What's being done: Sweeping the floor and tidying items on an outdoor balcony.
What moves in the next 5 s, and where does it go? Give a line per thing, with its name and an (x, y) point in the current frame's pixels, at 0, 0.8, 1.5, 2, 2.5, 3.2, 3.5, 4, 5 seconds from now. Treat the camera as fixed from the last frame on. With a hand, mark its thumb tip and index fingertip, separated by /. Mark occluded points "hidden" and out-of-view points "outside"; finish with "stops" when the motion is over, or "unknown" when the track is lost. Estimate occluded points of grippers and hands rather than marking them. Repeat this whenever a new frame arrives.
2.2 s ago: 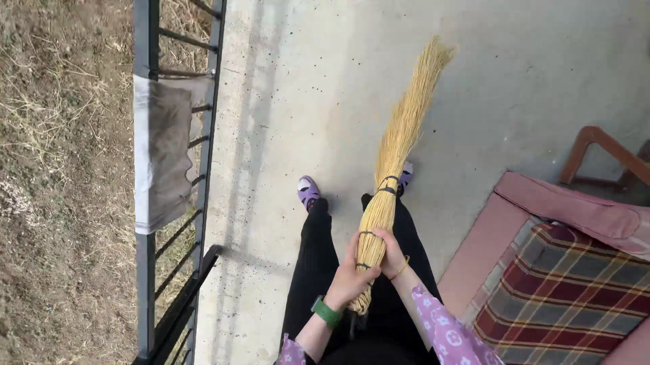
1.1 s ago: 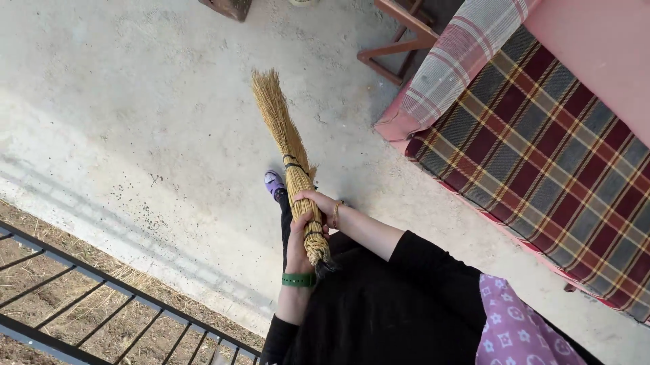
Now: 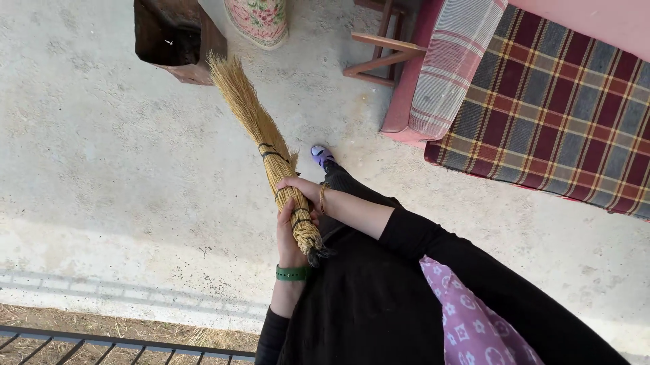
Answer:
straw hand broom: (270, 154) (271, 129) (261, 148) (277, 168) (232, 187) (155, 236) (133, 224) (58, 177) (88, 143)
left hand: (289, 199)/(300, 200) (281, 173)/(301, 176) (261, 196)/(272, 201) (265, 215)/(276, 221) (240, 232)/(251, 232) (186, 269)/(194, 263) (166, 252)/(175, 248) (94, 205)/(107, 200) (98, 182)/(111, 184)
right hand: (278, 183)/(279, 204) (273, 158)/(278, 174) (257, 179)/(255, 194) (265, 194)/(258, 208) (235, 213)/(233, 230) (179, 253)/(190, 266) (161, 240)/(174, 253) (96, 194)/(114, 212) (98, 169)/(109, 189)

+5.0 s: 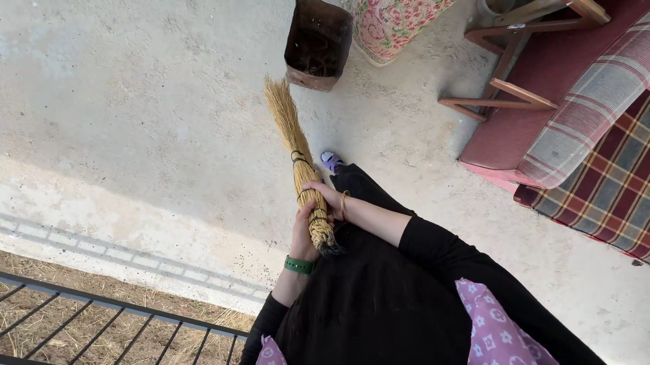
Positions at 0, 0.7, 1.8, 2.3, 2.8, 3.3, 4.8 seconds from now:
straw hand broom: (301, 160) (356, 147) (428, 88) (411, 84) (403, 64) (390, 41) outside
rusty metal bin: (318, 45) (318, 45) (318, 45) (318, 45) (324, 28) (269, 31) outside
left hand: (312, 200)/(320, 203) (355, 186)/(368, 192) (339, 91)/(334, 104) (315, 80)/(317, 94) (314, 62)/(319, 70) (260, 53)/(265, 61) outside
right hand: (303, 185)/(303, 203) (362, 167)/(351, 182) (450, 93)/(414, 92) (435, 89)/(403, 93) (423, 71)/(390, 77) (404, 53)/(373, 66) outside

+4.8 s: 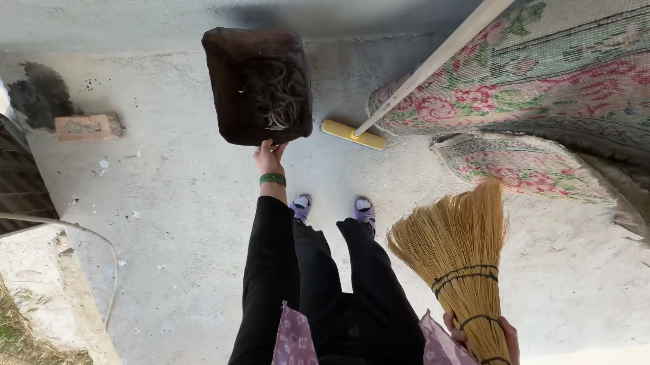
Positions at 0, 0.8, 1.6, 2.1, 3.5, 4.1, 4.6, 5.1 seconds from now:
straw hand broom: (465, 279) (451, 308) outside outside outside outside outside outside
rusty metal bin: (259, 87) (251, 76) stops
rolled floral rug: (538, 91) (538, 91) (538, 91) (538, 91) (520, 21) (497, 34) stops
left hand: (267, 140)/(271, 142) (285, 192)/(286, 192) outside outside outside outside outside outside
right hand: (496, 334)/(452, 324) outside/(436, 338) outside outside outside outside outside outside

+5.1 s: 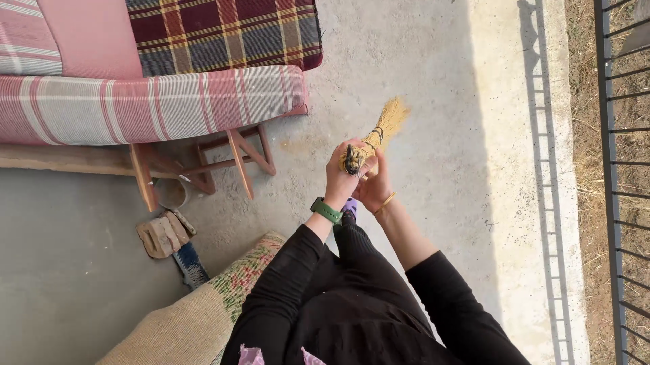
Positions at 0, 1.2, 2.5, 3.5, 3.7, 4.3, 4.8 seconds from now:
straw hand broom: (374, 140) (331, 85) stops
rolled floral rug: (198, 319) (198, 319) (198, 319) (198, 319) (229, 315) (235, 355) outside
left hand: (375, 162)/(361, 147) (315, 70)/(292, 77) outside outside outside outside outside
right hand: (379, 154)/(352, 161) (354, 112)/(345, 117) outside outside/(84, 342) (77, 348)/(102, 325) (105, 364)/(129, 337) outside/(145, 345)

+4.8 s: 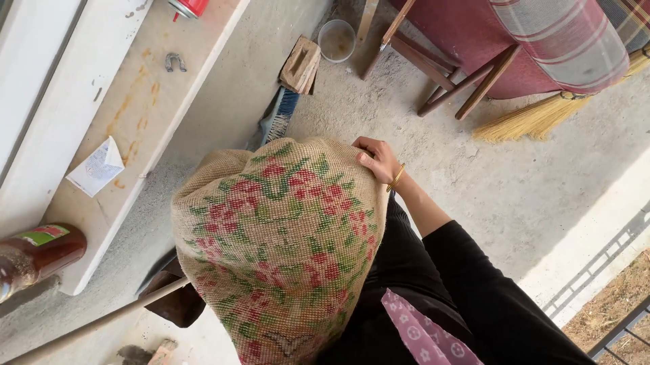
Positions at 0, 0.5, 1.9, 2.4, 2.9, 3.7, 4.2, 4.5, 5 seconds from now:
rolled floral rug: (282, 238) (289, 235) (383, 228) (425, 198) (435, 160) (403, 163) (418, 123) (425, 85) (463, 7)
left hand: (162, 257)/(172, 230) (198, 314)/(185, 285) (432, 174)/(393, 154) (545, 146)/(485, 117) (600, 73)/(534, 62) (536, 78)/(475, 63) (555, 5)/(494, 8) outside outside
right hand: (358, 156)/(353, 151) (303, 121)/(296, 137) (476, 140)/(433, 149) (553, 119)/(496, 124) (586, 93)/(528, 103) (560, 107)/(503, 114) (585, 40)/(524, 61) (599, 7)/(549, 28) (620, 10)/outside

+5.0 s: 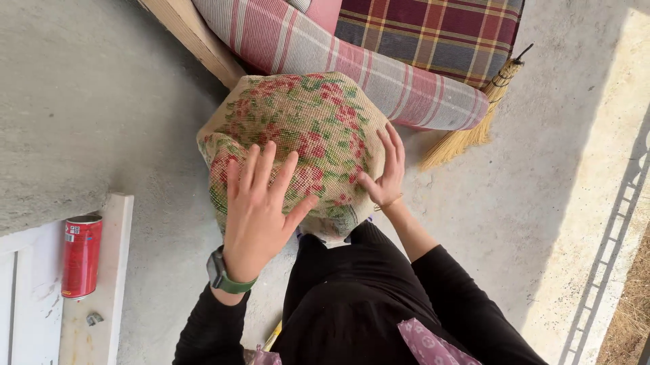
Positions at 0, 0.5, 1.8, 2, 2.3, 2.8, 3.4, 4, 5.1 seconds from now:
straw hand broom: (487, 114) (487, 114) (487, 114) (487, 114) (487, 114) (487, 114) (489, 113) (494, 137) (518, 256)
rolled floral rug: (295, 147) (295, 143) (298, 169) stops
left hand: (317, 193)/(293, 149) (335, 154)/(310, 134) outside/(401, 350) outside outside/(581, 342) outside (524, 80)/(502, 53) (530, 130)/(524, 122) outside/(635, 360)
right hand: (356, 168)/(378, 128) (340, 177)/(361, 135) outside/(442, 330) outside/(490, 352) outside/(591, 354) outside outside outside/(647, 130) (543, 274)/(532, 293)

